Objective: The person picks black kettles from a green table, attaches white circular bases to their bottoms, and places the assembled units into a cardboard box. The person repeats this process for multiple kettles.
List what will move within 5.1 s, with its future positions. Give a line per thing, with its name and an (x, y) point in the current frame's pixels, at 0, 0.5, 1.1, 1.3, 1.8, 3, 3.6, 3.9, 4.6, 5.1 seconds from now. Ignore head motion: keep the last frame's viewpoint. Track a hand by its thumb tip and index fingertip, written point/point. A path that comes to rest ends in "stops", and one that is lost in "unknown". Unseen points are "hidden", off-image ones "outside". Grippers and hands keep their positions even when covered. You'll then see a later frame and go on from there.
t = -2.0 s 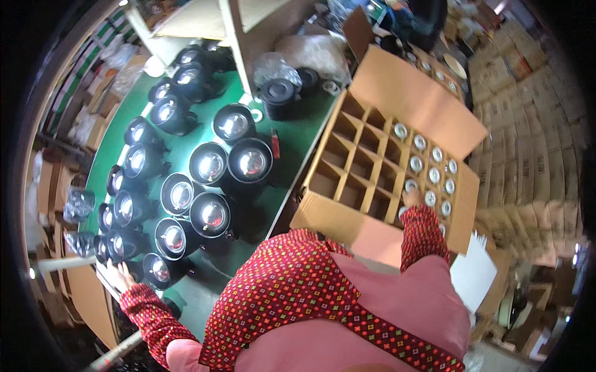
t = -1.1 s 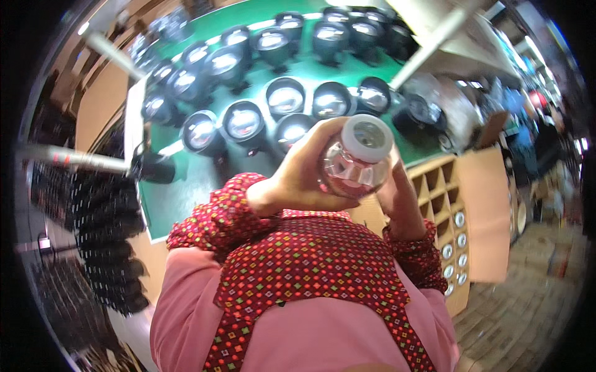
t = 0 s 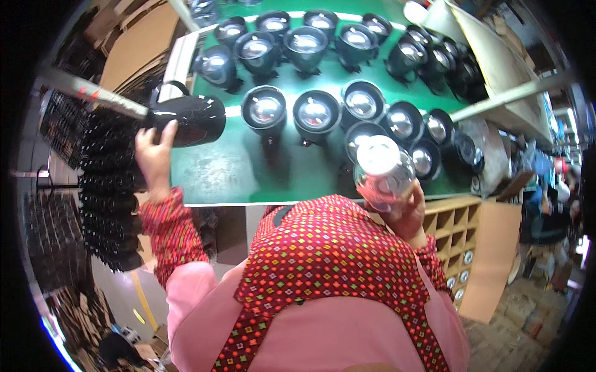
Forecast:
silver glass liner with white ring: (384, 173) (388, 176) (395, 181) (394, 170) hidden (224, 107) hidden hidden hidden hidden
black kettle shell: (186, 119) (372, 170) (406, 184) (405, 178) (364, 137) (222, 110) (214, 111) stops
black kettle shell: hidden hidden hidden hidden hidden hidden (121, 226) (127, 225) (126, 198) (116, 219)
black kettle shell: hidden hidden hidden hidden hidden hidden (128, 147) (148, 133) (155, 134) (158, 138)
left hand: (175, 124)/(164, 126) (359, 233)/(342, 192) (405, 226)/(415, 144) (404, 221)/(407, 133) (257, 130)/(298, 99) (214, 211)/(222, 206) (144, 210)/(132, 216) (135, 224)/(122, 223) (143, 178)/(124, 185) (144, 188)/(133, 188)
right hand: (414, 183)/(386, 171) (405, 186)/(380, 171) (389, 199)/(391, 170) (391, 192)/(396, 162) (419, 187)/(436, 141) (231, 126)/(228, 115) (148, 160)/(135, 140) (159, 146)/(147, 127) (163, 147)/(143, 139) (155, 153)/(149, 151)

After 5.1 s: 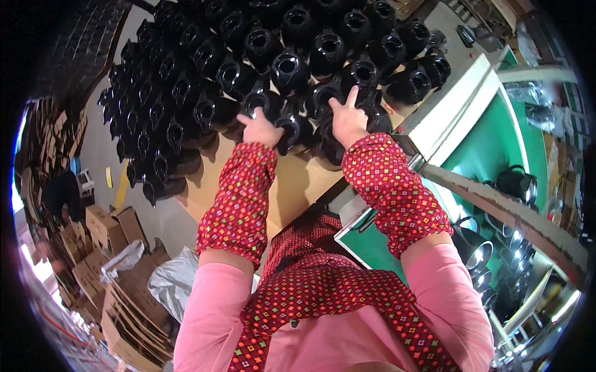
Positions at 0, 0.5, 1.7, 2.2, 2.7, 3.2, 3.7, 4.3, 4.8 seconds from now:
black kettle shell: (221, 176) (184, 216) (431, 280) (436, 296) stops
black kettle shell: (261, 105) (215, 152) (443, 285) stops
black kettle shell: (293, 132) (248, 204) (406, 295) (421, 315) (416, 318) stops
black kettle shell: (323, 102) (308, 188) (449, 301) stops
black kettle shell: (374, 119) (378, 221) (446, 318) (441, 317) (441, 317) (441, 317) (441, 317) (441, 317) (443, 323)
black kettle shell: (331, 147) (310, 250) (418, 309) (416, 305) (424, 310) stops
silver glass liner with white ring: hidden hidden (385, 365) (385, 365) (385, 365) (377, 357) outside (434, 361) (434, 349)
left hand: (280, 133)/(256, 110) (206, 200)/(195, 171) (407, 285)/(438, 274) (401, 326)/(411, 324) (383, 291)/(380, 283) (402, 309)/(399, 302) outside (433, 358)/(457, 353) (435, 326)/(439, 319)
right hand: (343, 120)/(332, 100) (328, 235)/(320, 204) (428, 308)/(454, 306) (423, 303)/(440, 300) (420, 339)/(431, 337) (373, 355)/(372, 356) outside (436, 366)/(439, 349) (436, 360)/(436, 342)

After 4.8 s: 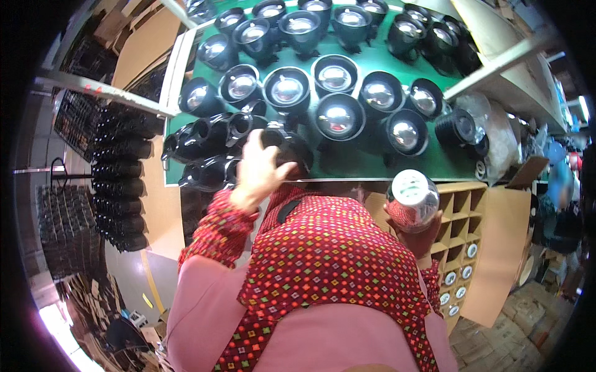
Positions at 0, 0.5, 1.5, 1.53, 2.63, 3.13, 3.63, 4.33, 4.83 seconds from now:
black kettle shell: (284, 152) (376, 187) (432, 199) (432, 198) (360, 111) (408, 134) (413, 151) (410, 176) (407, 182)
silver glass liner with white ring: (412, 200) hidden hidden hidden (374, 117) hidden hidden hidden hidden
black round base cap: hidden hidden (471, 116) (471, 116) (472, 133) (462, 160) (471, 185) (462, 202) (463, 195)
left hand: (291, 166)/(275, 154) (361, 235)/(370, 152) (400, 161)/(419, 147) (395, 156)/(415, 149) (353, 108)/(364, 108) (388, 129)/(398, 132) (357, 108)/(374, 106) (367, 138)/(370, 115) (353, 156)/(361, 121)
right hand: (443, 212)/(411, 192) (430, 200)/(405, 183) (459, 226)/(467, 199) (464, 228)/(472, 200) (470, 122)/(487, 124) (469, 173)/(473, 124) (488, 189)/(485, 143) (481, 220)/(484, 162) (484, 205)/(474, 157)

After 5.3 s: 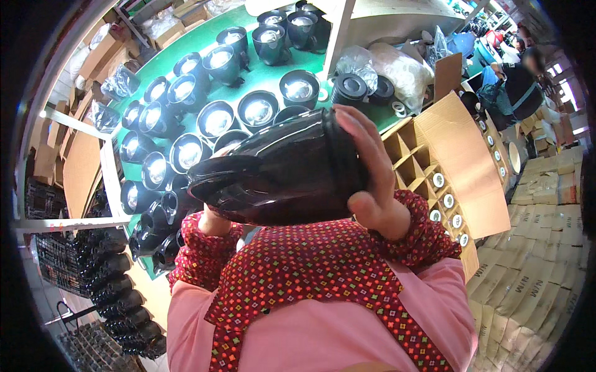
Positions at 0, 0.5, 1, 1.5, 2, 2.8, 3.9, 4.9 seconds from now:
black kettle shell: (275, 170) (264, 151) (275, 144) (300, 136) (285, 164) (281, 164) (340, 158) (341, 152)
black round base cap: (348, 160) (325, 152) (348, 147) (372, 139) (355, 167) (336, 160) hidden hidden
left hand: (229, 175)/(238, 157) (210, 147)/(223, 130) (212, 118)/(232, 110) (230, 124)/(250, 110) (231, 152)/(248, 143) (235, 149)/(249, 138) (303, 162)/(304, 146) (295, 166)/(295, 148)
right hand: (351, 189)/(343, 106) (316, 199)/(329, 99) (356, 159)/(343, 102) (372, 147)/(371, 99) (361, 216)/(352, 119) (338, 233)/(333, 129) (401, 154)/(376, 129) (383, 173)/(411, 150)

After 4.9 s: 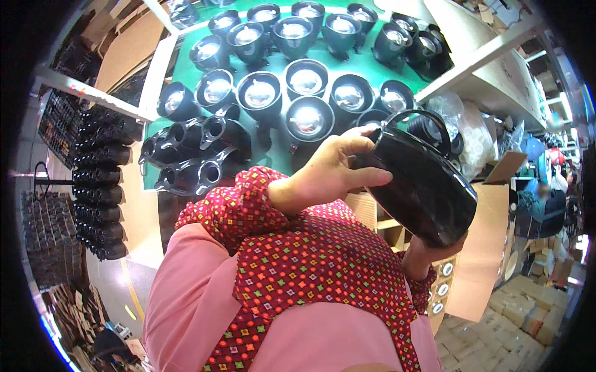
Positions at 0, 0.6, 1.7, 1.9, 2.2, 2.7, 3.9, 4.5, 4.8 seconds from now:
black kettle shell: (419, 186) (372, 195) (372, 182) (360, 153) (317, 158) (204, 31) (203, 29) (195, 22) (210, 16)
black round base cap: hidden (410, 229) (434, 196) (432, 159) (402, 155) (216, 8) (200, 21) (194, 20) hidden
left hand: (388, 179)/(393, 162) (336, 137)/(353, 156) (305, 141)/(330, 146) (296, 143)/(306, 119) (269, 161)/(278, 117) (156, 100)/(161, 92) (212, 48)/(203, 58) (183, 20)/(181, 24) (218, 2)/outside
right hand: (431, 221)/(463, 216) (381, 271)/(368, 245) (378, 238)/(406, 180) (374, 209)/(417, 131) (365, 208)/(394, 112) (300, 93)/outside (410, 197)/(416, 182) (390, 213)/(395, 210) (422, 276)/(427, 280)

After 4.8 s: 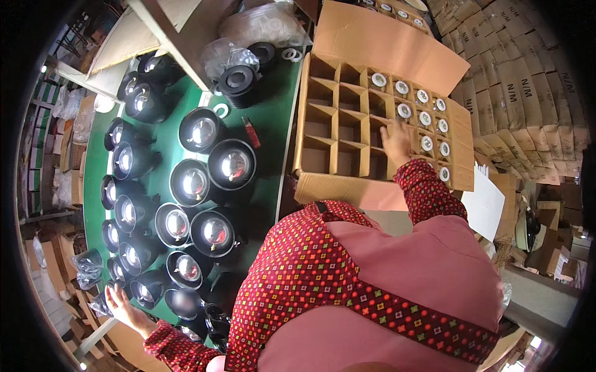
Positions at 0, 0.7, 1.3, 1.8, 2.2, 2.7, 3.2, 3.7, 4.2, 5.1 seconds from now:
black kettle shell: (238, 316) (238, 316) (238, 316) (238, 316) (237, 305) (243, 223) (263, 191) (256, 197) (216, 223) (189, 232)
silver glass liner with white ring: (403, 111) (409, 105) (277, 175) (270, 159) (267, 161) (273, 163) (281, 166) (274, 173) (246, 197) (210, 230)
left hand: (110, 290)/(106, 285) (304, 180)/(297, 151) (300, 219)/(225, 198) (253, 289)/(223, 309) (253, 301)/(222, 312) (260, 253)/(188, 239) (281, 222)/(208, 196) (251, 237)/(207, 196) (207, 224)/(208, 207) (197, 240)/(201, 226)
right hand: (383, 127)/(389, 121) (421, 104)/(424, 103) (284, 186)/(267, 152) (275, 153)/(260, 168) (275, 143)/(264, 156) (285, 152)/(268, 164) (301, 144)/(282, 151) (286, 140)/(272, 145) (236, 172)/(241, 172) (227, 100)/(226, 76)

